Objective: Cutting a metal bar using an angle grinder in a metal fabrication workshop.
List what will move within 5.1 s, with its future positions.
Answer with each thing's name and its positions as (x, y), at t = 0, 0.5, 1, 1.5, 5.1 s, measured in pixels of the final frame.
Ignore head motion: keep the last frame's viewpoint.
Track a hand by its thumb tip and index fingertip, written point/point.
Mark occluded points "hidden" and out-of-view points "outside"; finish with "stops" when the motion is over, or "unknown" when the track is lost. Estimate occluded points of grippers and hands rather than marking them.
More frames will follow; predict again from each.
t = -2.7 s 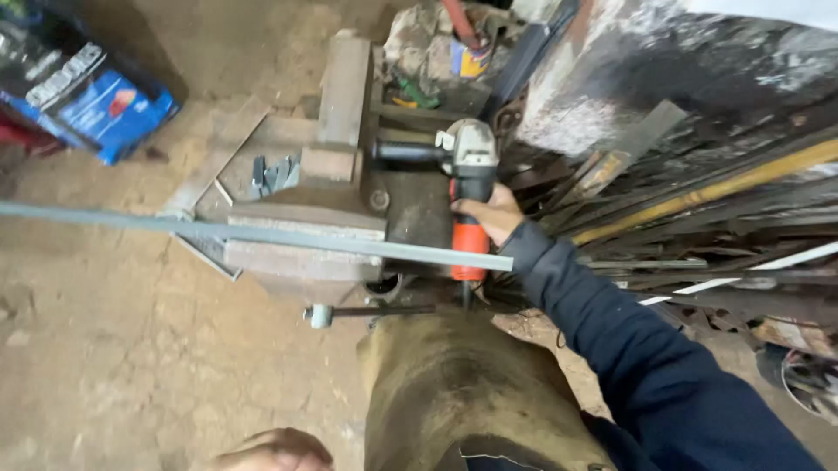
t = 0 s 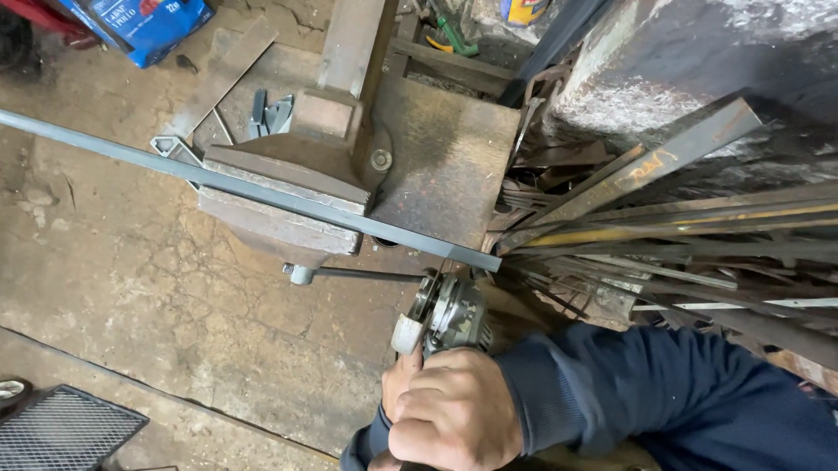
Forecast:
right hand: (397, 456)/(436, 439) (384, 468)/(424, 440) outside/(426, 440) (513, 273)/(528, 275) (493, 276)/(503, 300)

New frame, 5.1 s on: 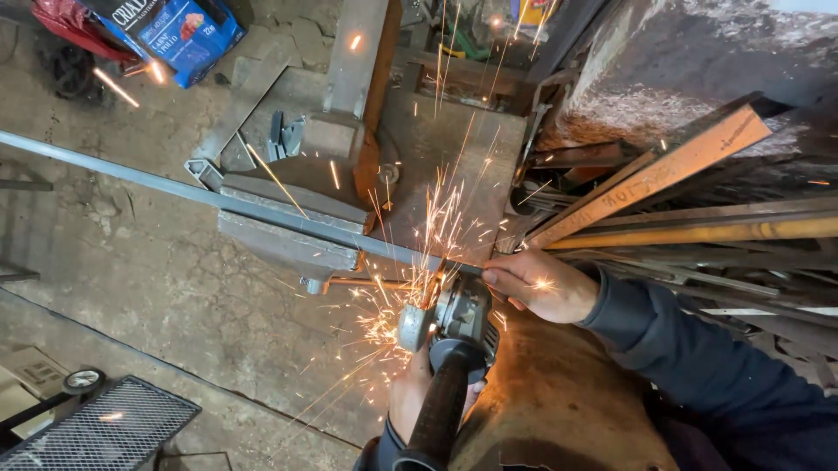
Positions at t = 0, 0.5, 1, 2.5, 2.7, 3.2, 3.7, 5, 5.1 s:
orange and black angle grinder: hidden (452, 345) (473, 360) (533, 346) (537, 330) (545, 333) (486, 318) (469, 365) (475, 371)
short grey metal offcut: hidden (503, 284) (518, 303) (450, 188) stops
black power cord: hidden hidden (416, 361) hidden hidden hidden hidden (602, 382) (624, 389)
right hand: (486, 275)/(500, 297) (528, 281)/(528, 266) (544, 302)/(558, 288) (558, 389)/(562, 321) (562, 374)/(557, 298) (537, 352)/(551, 294) (478, 345)/(479, 310) (618, 381)/(620, 368) (648, 374)/(651, 370)

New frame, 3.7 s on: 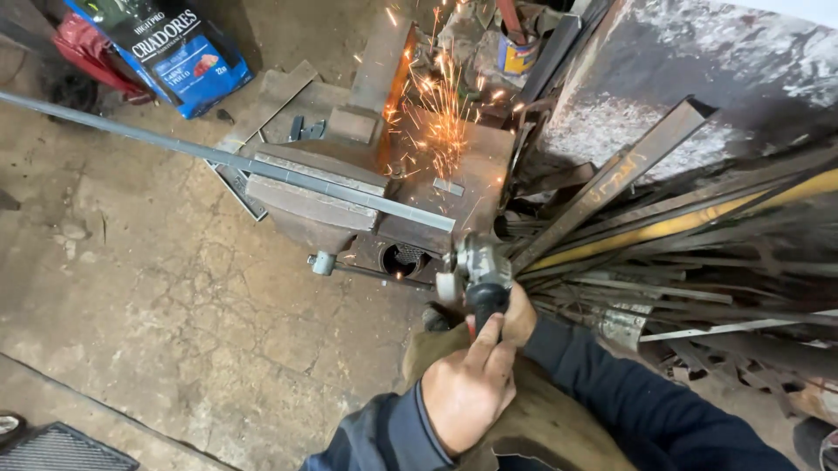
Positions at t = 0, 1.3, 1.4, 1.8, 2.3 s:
orange and black angle grinder: (482, 277) (462, 330) (468, 331) (416, 366) (354, 345)
black power cord: hidden (586, 389) (607, 396) (620, 391) (414, 306)
left hand: (504, 369)/(501, 344) (482, 354)/(488, 334) (488, 360)/(496, 339) (458, 405)/(446, 337) (398, 385)/(384, 357)
right hand: (470, 322)/(473, 291) (601, 390)/(603, 380) (630, 384)/(633, 382) (641, 339)/(624, 353) (501, 346)/(505, 322)

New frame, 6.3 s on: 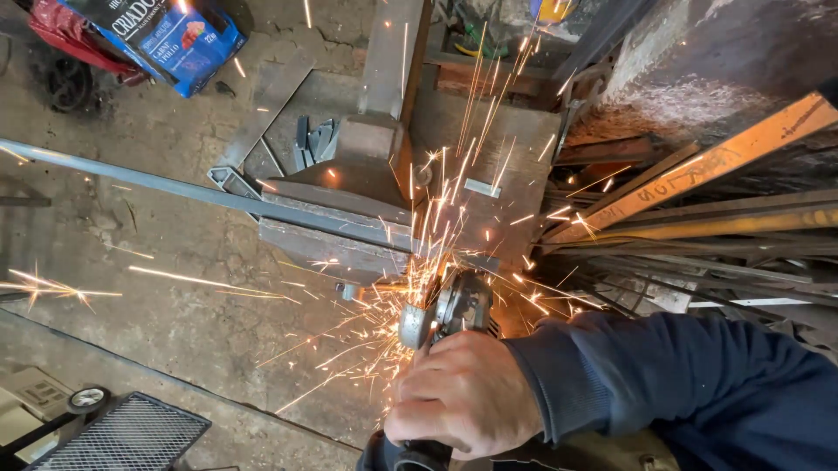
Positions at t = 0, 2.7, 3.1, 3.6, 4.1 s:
orange and black angle grinder: (452, 311) (399, 347) (502, 325) (546, 296) (544, 315)
right hand: (403, 463)/(409, 431) (492, 416)/(487, 411) (546, 372)/(534, 299) (596, 344)/(567, 266) (529, 346)/(545, 303)

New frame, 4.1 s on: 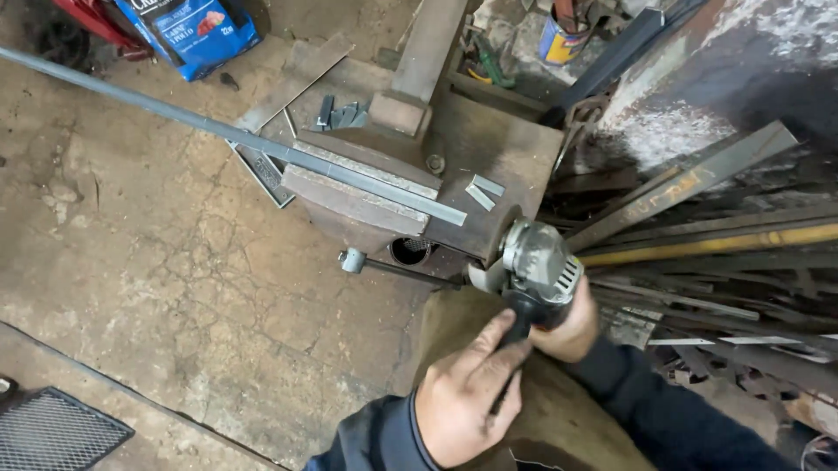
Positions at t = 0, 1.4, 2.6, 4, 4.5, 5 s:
orange and black angle grinder: (540, 272) (501, 299) (508, 162) (438, 91) stops
long grey metal bar: (236, 135) (236, 135) (236, 135) (220, 122) (247, 138) (261, 140)
steel vise handle: (403, 272) (403, 272) (403, 272) (347, 239) (229, 191) (216, 183)
left hand: (520, 383)/(519, 344) (494, 394)/(497, 370) (326, 302)/(314, 268) (192, 126)/(162, 110) (210, 133)/(184, 116) (241, 144)/(204, 130)
right hand: (516, 317)/(536, 276) (476, 353)/(477, 310) (482, 180)/(527, 161) (374, 292)/(384, 275) (218, 231)/(226, 209) (189, 224)/(190, 196)

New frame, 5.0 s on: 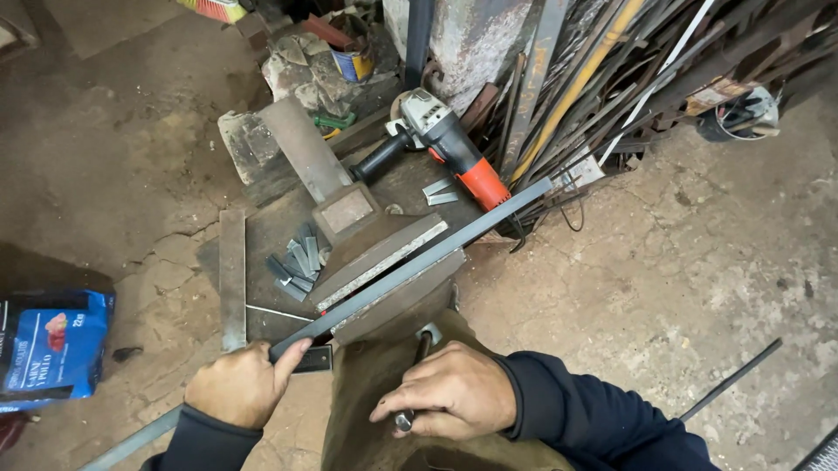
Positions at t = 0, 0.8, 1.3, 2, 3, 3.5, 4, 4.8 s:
long grey metal bar: (321, 326) (324, 323) (325, 323) (321, 328) (330, 325) (319, 331) (287, 357) (288, 326)
steel vise handle: (416, 370) (421, 368) (422, 369) (425, 369) (463, 355) (454, 315) (445, 325) (437, 311)
left hand: (305, 349)/(260, 375) (310, 346)/(266, 371) (305, 354)/(258, 379) (305, 349)/(260, 376) (314, 348)/(270, 373) (317, 343)/(272, 367) (305, 349)/(271, 353) (330, 375)/(283, 363)
right hand: (406, 432)/(380, 413) (416, 429)/(387, 417) (418, 431)/(391, 420) (417, 427)/(403, 416) (471, 360)/(472, 356) (454, 317)/(466, 279) (461, 314)/(444, 294) (516, 221)/(527, 216)

